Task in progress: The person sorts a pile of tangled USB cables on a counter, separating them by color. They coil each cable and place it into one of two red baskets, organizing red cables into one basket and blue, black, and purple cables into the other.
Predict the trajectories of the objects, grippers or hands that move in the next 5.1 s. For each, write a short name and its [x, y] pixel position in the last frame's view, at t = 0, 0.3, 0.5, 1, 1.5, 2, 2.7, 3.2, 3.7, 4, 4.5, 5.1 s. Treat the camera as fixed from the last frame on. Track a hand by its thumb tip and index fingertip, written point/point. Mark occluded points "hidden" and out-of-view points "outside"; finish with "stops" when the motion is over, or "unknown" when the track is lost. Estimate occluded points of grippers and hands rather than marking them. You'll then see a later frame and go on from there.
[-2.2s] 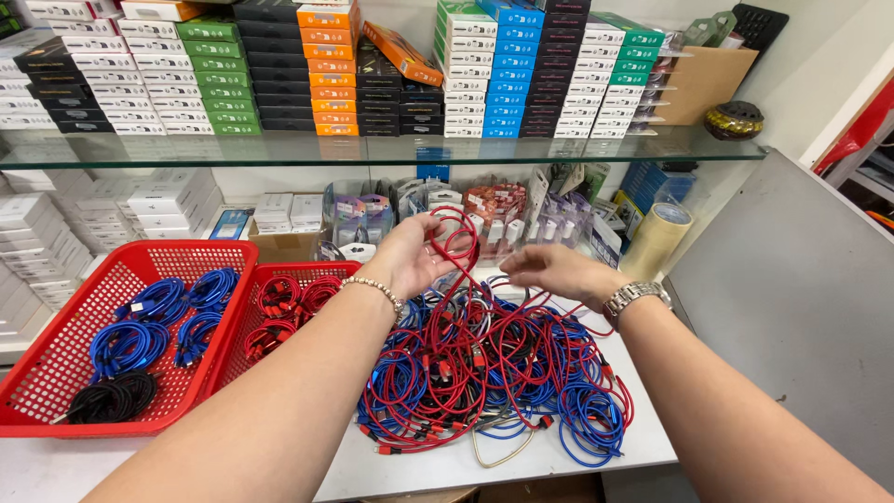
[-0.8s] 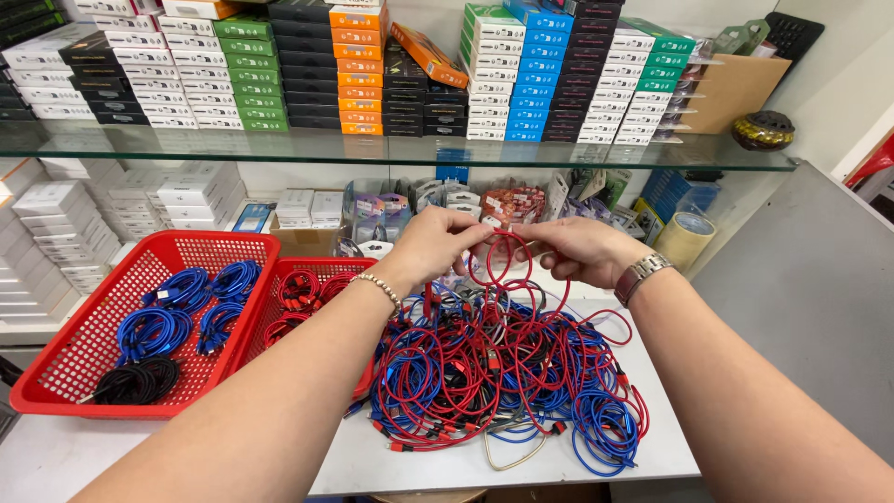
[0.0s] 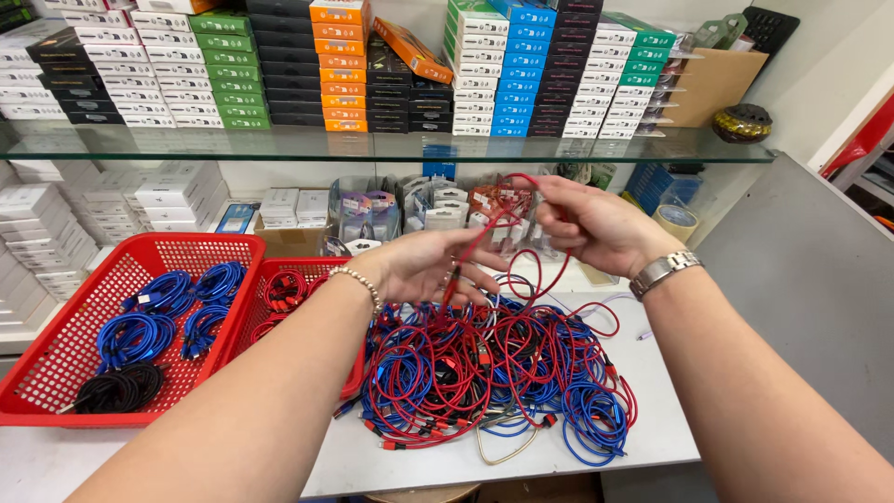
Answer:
red braided multi-head USB cable: [503, 231] [483, 222] [492, 215] [526, 213] [491, 202] [505, 212] [532, 228] [468, 241] [481, 265] [504, 250] [488, 264] [454, 247]
left hand: [478, 228]/[504, 269] [478, 211]/[494, 223] [491, 229]/[503, 229] [474, 225]/[493, 224] [495, 217]/[524, 214] [405, 191]/[409, 182] [437, 318]/[433, 258] [480, 241]/[489, 256] [412, 224]/[429, 224] [445, 214]/[456, 218] [442, 214]/[457, 216] [453, 233]/[471, 240]
right hand: [547, 185]/[521, 187] [507, 219]/[493, 225] [509, 220]/[500, 227] [588, 190]/[579, 208] [534, 164]/[514, 171] [599, 213]/[597, 231] [561, 209]/[554, 220] [499, 251]/[491, 264] [563, 306]/[553, 323] [532, 270]/[511, 292] [538, 263]/[526, 271] [508, 259]/[496, 280]

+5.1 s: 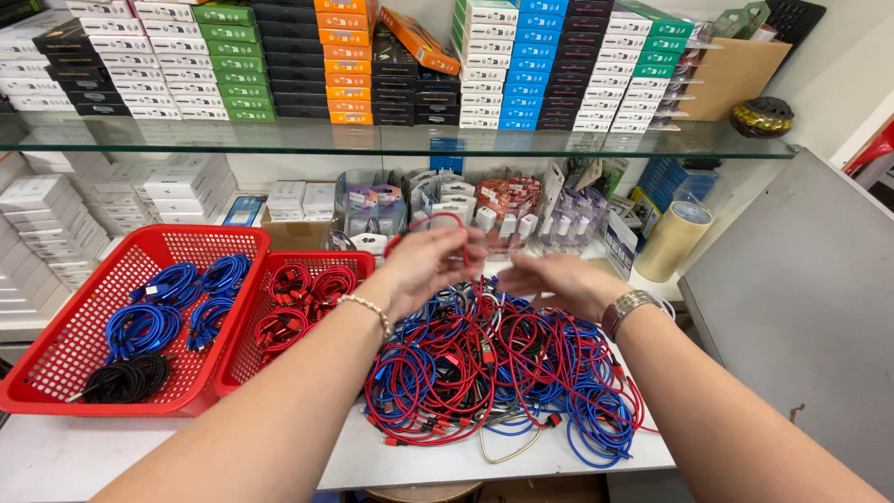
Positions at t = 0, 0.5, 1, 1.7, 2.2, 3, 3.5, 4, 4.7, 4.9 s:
red braided multi-head USB cable: [464, 245] [495, 229] [482, 198] [410, 275] [435, 257] [494, 249] [454, 275] [519, 270] [458, 248] [433, 280]
left hand: [463, 231]/[481, 238] [443, 206]/[457, 223] [402, 170]/[420, 182] [370, 232]/[376, 239] [271, 201]/[279, 192] [457, 266]/[451, 290] [432, 228]/[432, 254] [446, 296]/[430, 319] [349, 191]/[345, 190] [306, 219]/[319, 205]
right hand: [519, 257]/[505, 279] [491, 214]/[470, 221] [540, 225]/[536, 215] [430, 287]/[410, 298] [503, 271]/[482, 279] [558, 217]/[520, 234] [486, 318]/[493, 308] [568, 249]/[560, 259] [539, 273]/[525, 291] [542, 330]/[533, 352]

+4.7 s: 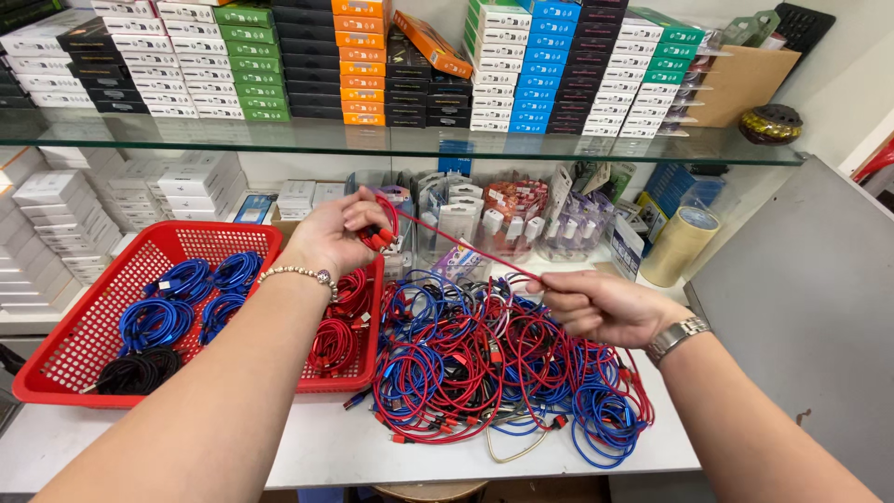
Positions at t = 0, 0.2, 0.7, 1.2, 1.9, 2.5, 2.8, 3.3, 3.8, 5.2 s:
red braided multi-head USB cable: [468, 247] [442, 279] [496, 245] [498, 228] [486, 207] [454, 258] [450, 238] [431, 253] [488, 262] [462, 302]
left hand: [361, 191]/[358, 189] [318, 218]/[331, 204] [408, 248]/[406, 247] [408, 169]/[410, 175] [320, 245]/[324, 231] [437, 227]/[440, 234] [432, 195]/[441, 208] [431, 227]/[430, 238] [494, 206]/[498, 227] [476, 286]/[465, 318]
right hand: [547, 273]/[533, 291] [548, 329]/[540, 351] [546, 246]/[535, 260] [572, 292]/[548, 299] [654, 196]/[621, 194] [479, 277]/[465, 271] [531, 214]/[516, 219] [460, 296]/[444, 325] [507, 247]/[510, 258] [512, 285]/[493, 300]

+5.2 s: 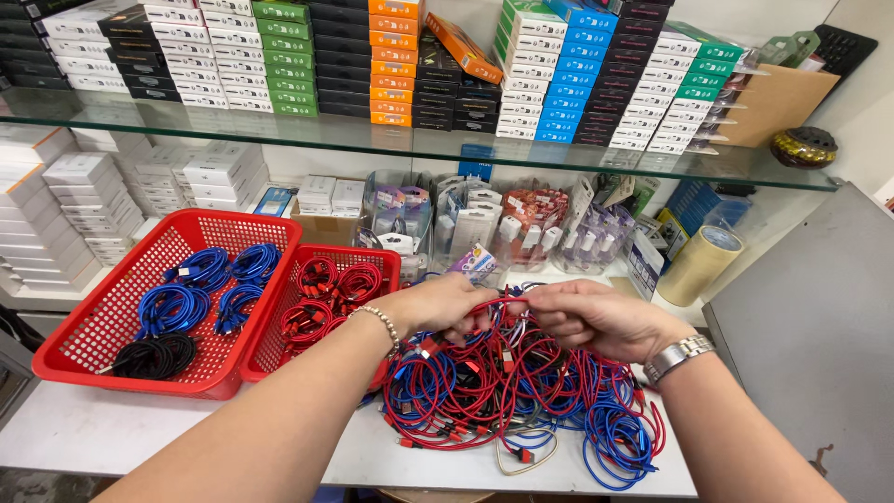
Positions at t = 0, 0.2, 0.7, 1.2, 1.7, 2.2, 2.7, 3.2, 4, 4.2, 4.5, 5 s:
red braided multi-head USB cable: [482, 310] [505, 304] [474, 267] [474, 265] [493, 302] [528, 290] [493, 291] [386, 299] [295, 317] [288, 335] [298, 346] [305, 344]
left hand: [496, 295]/[482, 326] [521, 261]/[517, 288] [475, 213]/[486, 236] [485, 252]/[481, 272] [521, 262]/[517, 294] [526, 273]/[537, 278] [496, 280]/[497, 271] [364, 272]/[365, 267] [277, 313]/[259, 308] [273, 324]/[265, 310] [266, 327]/[269, 316] [273, 336]/[280, 326]
right hand: [535, 297]/[514, 311] [553, 274]/[552, 287] [472, 301]/[465, 311] [500, 279]/[485, 276] [516, 291]/[502, 295] [548, 274]/[524, 274] [512, 287]/[505, 287] [402, 294]/[400, 302] [314, 321]/[317, 322] [308, 336]/[314, 338] [311, 354]/[317, 362] [316, 347]/[332, 359]

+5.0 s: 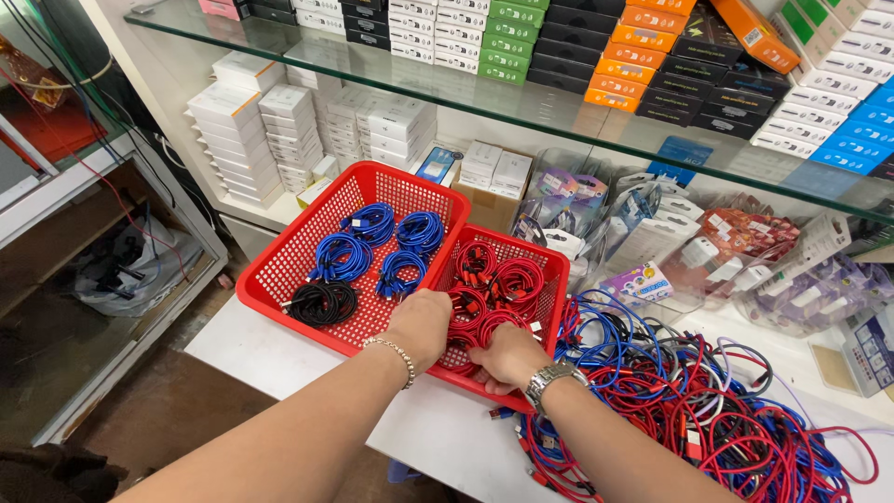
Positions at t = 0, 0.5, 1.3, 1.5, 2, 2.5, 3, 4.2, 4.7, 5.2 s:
red braided multi-head USB cable: [461, 345] [473, 362] [473, 362] [473, 362] hidden hidden hidden hidden hidden hidden
red braided USB cable: hidden hidden hidden [719, 428] outside [805, 328] [772, 360] [768, 327] [694, 361] [725, 405]
left hand: [432, 327]/[439, 317] [474, 336]/[463, 320] [710, 386]/[695, 381] [712, 412]/[696, 410] outside [766, 255]/[761, 275] [763, 288]/[776, 337] [774, 337]/[782, 328] [690, 336]/[677, 381] [730, 396]/[722, 408]
right hand: [472, 353]/[486, 371] [484, 327]/[480, 334] [754, 390]/[742, 393] [805, 436]/[788, 436] outside/[862, 410] [821, 398]/[799, 409] [747, 467]/[779, 453] [789, 418]/[811, 403] [766, 423]/[750, 414] [774, 466]/[744, 438]

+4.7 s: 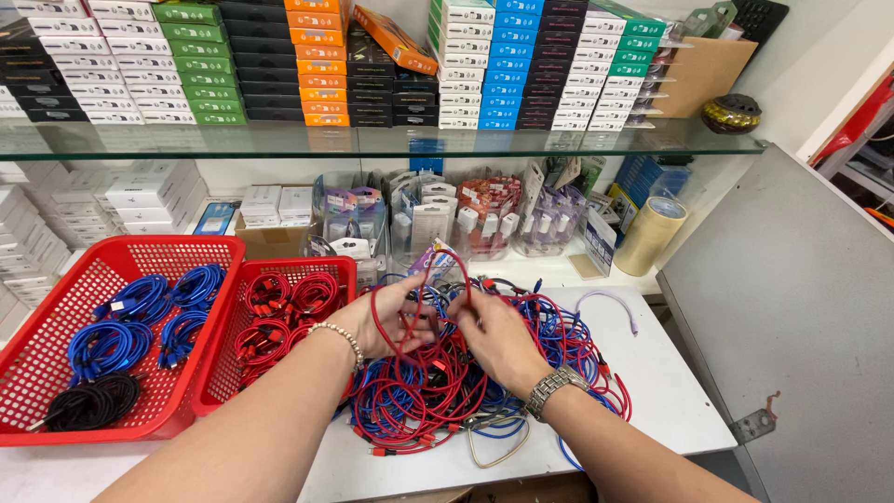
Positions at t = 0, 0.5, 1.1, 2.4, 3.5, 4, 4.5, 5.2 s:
red braided USB cable: [423, 293] [457, 315] [440, 277] [424, 216] [478, 267] [471, 265] [483, 208] [442, 290]
left hand: [423, 277]/[432, 315] [476, 310]/[470, 320] [463, 255]/[470, 267] [390, 255]/[418, 260] [370, 264]/[382, 269] [376, 237]/[368, 250] [374, 208]/[395, 215] [384, 203]/[407, 199]
right hand: [463, 313]/[459, 312] [474, 339]/[455, 330] [516, 309]/[525, 296] [536, 248]/[520, 257] [529, 261]/[518, 279] [457, 259]/[446, 275] [534, 220]/[526, 231] [462, 316]/[473, 329]

